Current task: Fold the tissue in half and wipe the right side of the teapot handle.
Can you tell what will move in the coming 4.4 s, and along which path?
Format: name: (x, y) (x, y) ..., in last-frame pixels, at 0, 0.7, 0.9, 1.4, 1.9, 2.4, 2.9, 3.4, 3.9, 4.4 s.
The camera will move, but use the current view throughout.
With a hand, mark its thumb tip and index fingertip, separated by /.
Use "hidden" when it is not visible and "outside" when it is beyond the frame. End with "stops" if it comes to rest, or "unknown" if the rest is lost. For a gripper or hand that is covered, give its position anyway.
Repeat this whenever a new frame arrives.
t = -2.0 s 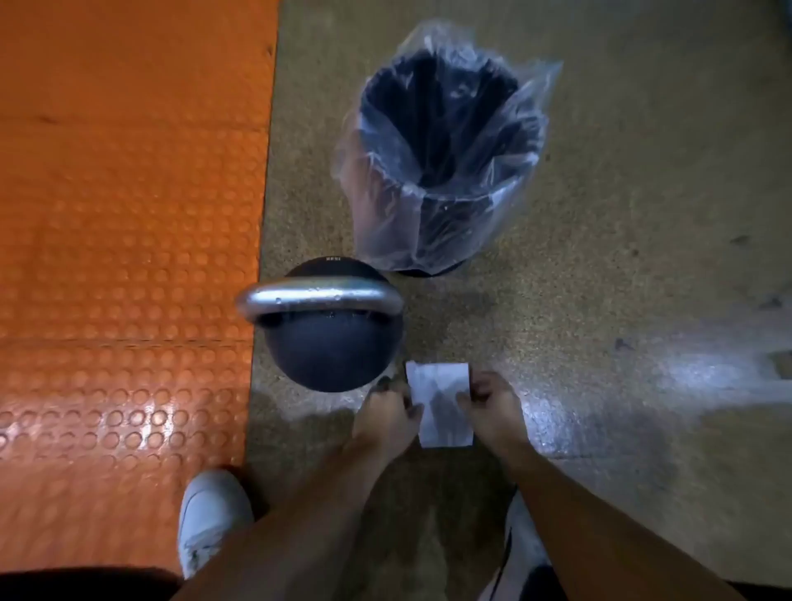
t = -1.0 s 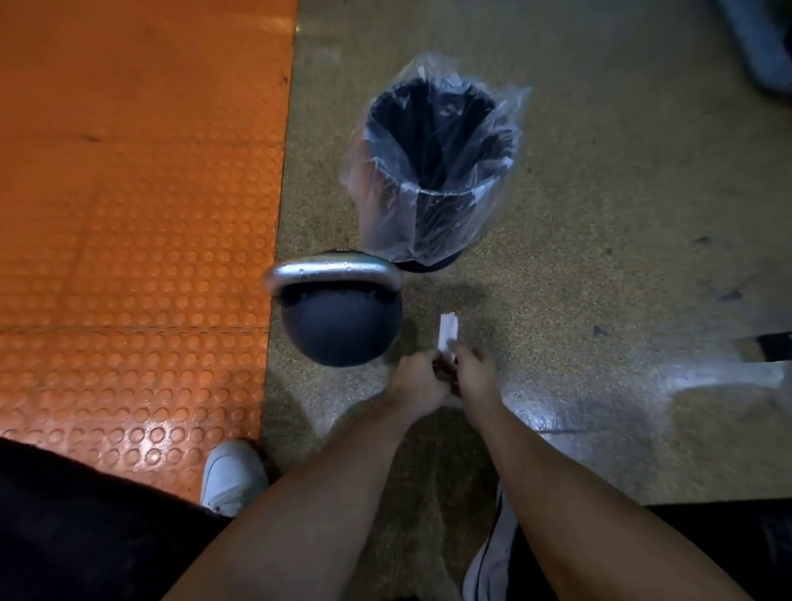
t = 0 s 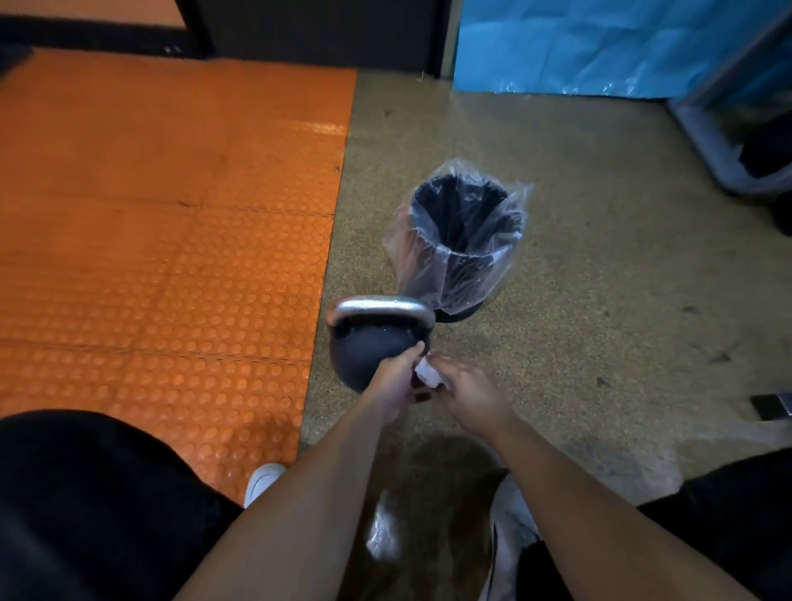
white tissue: (428, 373) (439, 315) (437, 311) (443, 322) stops
left hand: (427, 346)/(438, 361) (311, 322)/(336, 325) (317, 328)/(337, 327) (328, 331)/(342, 330) (328, 332)/(345, 336) (328, 331)/(344, 334) (327, 330)/(341, 334) stops
right hand: (436, 385)/(427, 352) (437, 328)/(427, 317) (431, 321)/(421, 312) (436, 330)/(424, 323) (437, 324)/(422, 313) (436, 324)/(423, 314) (440, 326)/(424, 315) (438, 328)/(424, 321) (441, 330)/(427, 321) (434, 325)/(421, 313)

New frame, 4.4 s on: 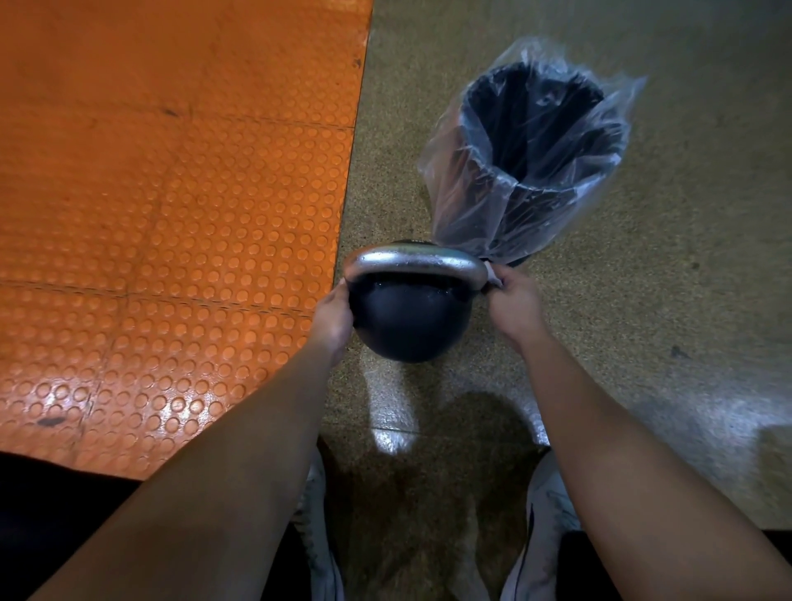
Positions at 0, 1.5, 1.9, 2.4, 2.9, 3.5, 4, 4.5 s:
white tissue: (493, 275) (501, 274) (495, 292) (481, 304) (480, 300) (472, 310) stops
right hand: (481, 282)/(465, 266) (489, 282)/(478, 266) (486, 294)/(478, 282) (483, 310)/(478, 296) (477, 313)/(495, 279) (473, 323)/(490, 290) (469, 324)/(489, 286) (475, 322)/(497, 292)

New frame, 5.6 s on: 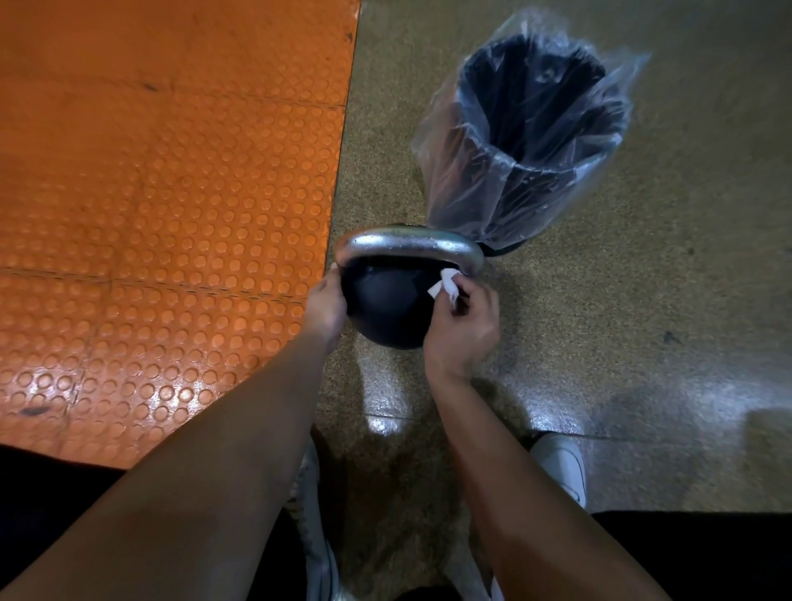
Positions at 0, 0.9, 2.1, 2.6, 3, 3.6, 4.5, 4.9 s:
white tissue: (447, 284) (458, 287) (444, 285) (437, 272) (433, 271) (437, 276) (432, 265) (432, 270)
right hand: (452, 294)/(458, 281) (455, 294)/(458, 281) (447, 299)/(447, 280) (449, 281)/(443, 270) (441, 291)/(442, 278) (440, 307)/(444, 289) (446, 292)/(447, 298) (448, 297)/(444, 297)

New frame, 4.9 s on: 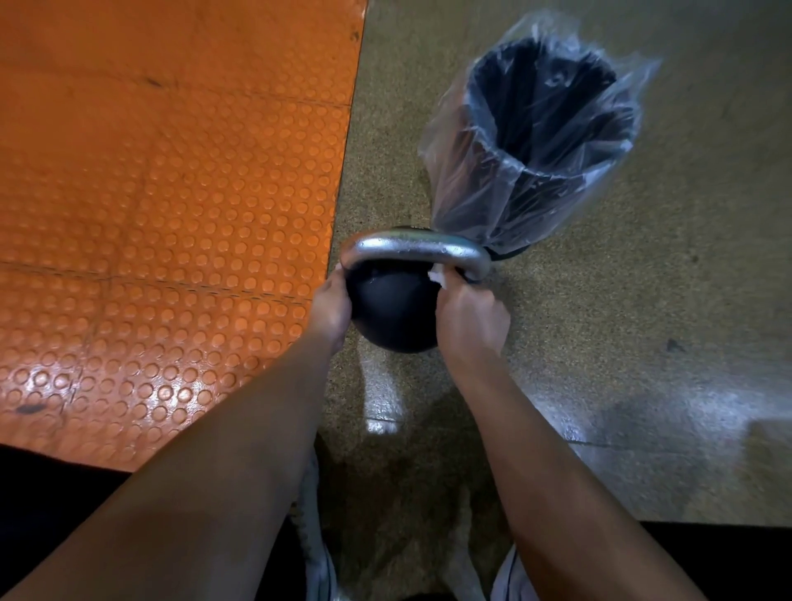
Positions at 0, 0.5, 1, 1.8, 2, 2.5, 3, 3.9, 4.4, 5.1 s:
white tissue: (437, 274) (438, 276) (437, 270) (525, 294) (512, 246) (496, 256) (500, 241) (493, 246) (506, 249) (506, 259)
right hand: (453, 301)/(449, 302) (453, 286)/(449, 281) (459, 287)/(453, 291) (518, 299)/(533, 294) (510, 245)/(512, 238) (493, 263)/(474, 257) (493, 247)/(483, 248) (487, 250)/(471, 250) (500, 250)/(487, 249) (500, 262)/(483, 260)

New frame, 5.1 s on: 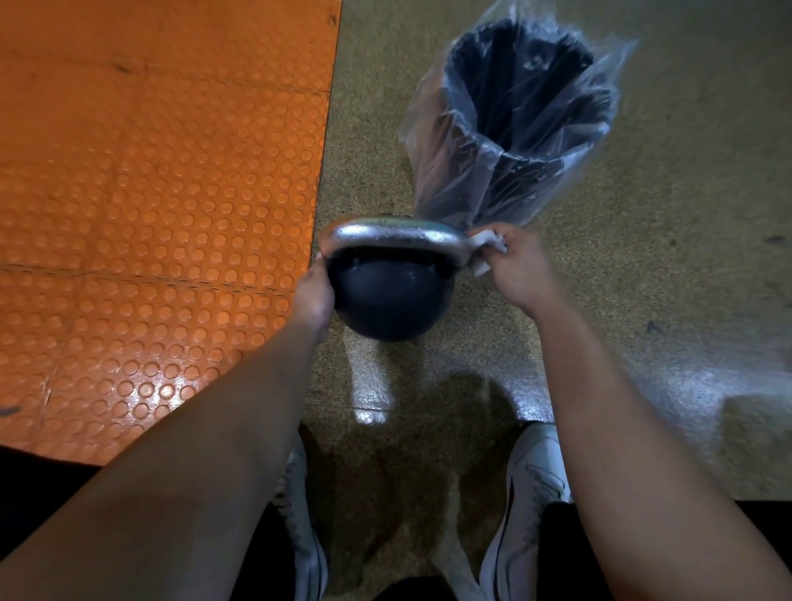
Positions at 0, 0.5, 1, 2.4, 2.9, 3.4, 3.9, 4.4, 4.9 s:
white tissue: (486, 244) (478, 234) (486, 246) (479, 267) (475, 254) (471, 266) stops
right hand: (481, 248)/(464, 246) (472, 242)/(452, 231) (483, 255)/(462, 236) (479, 287)/(473, 247) (481, 279)/(477, 233) (479, 289)/(479, 242) (477, 280)/(483, 239) stops

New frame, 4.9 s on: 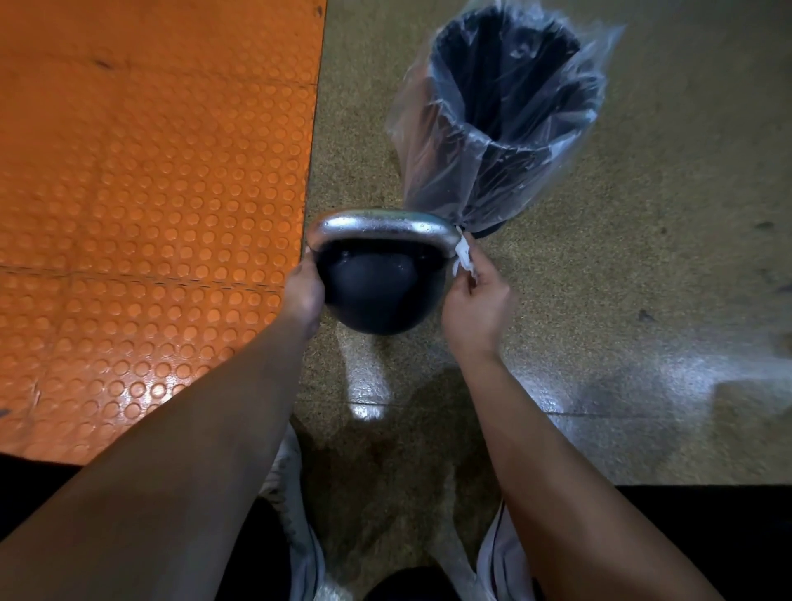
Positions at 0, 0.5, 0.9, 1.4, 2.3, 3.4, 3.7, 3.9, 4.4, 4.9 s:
white tissue: (463, 254) (449, 260) (443, 271) (440, 260) (421, 260) (426, 260) (434, 264) (425, 263) (425, 265) (419, 255)
right hand: (467, 273)/(470, 232) (457, 279)/(464, 240) (444, 287)/(454, 253) (440, 277)/(447, 258) (437, 275)/(436, 251) (444, 264)/(439, 251) (453, 264)/(445, 253) (451, 268)/(439, 252) (430, 263)/(436, 259) (414, 249)/(420, 254)

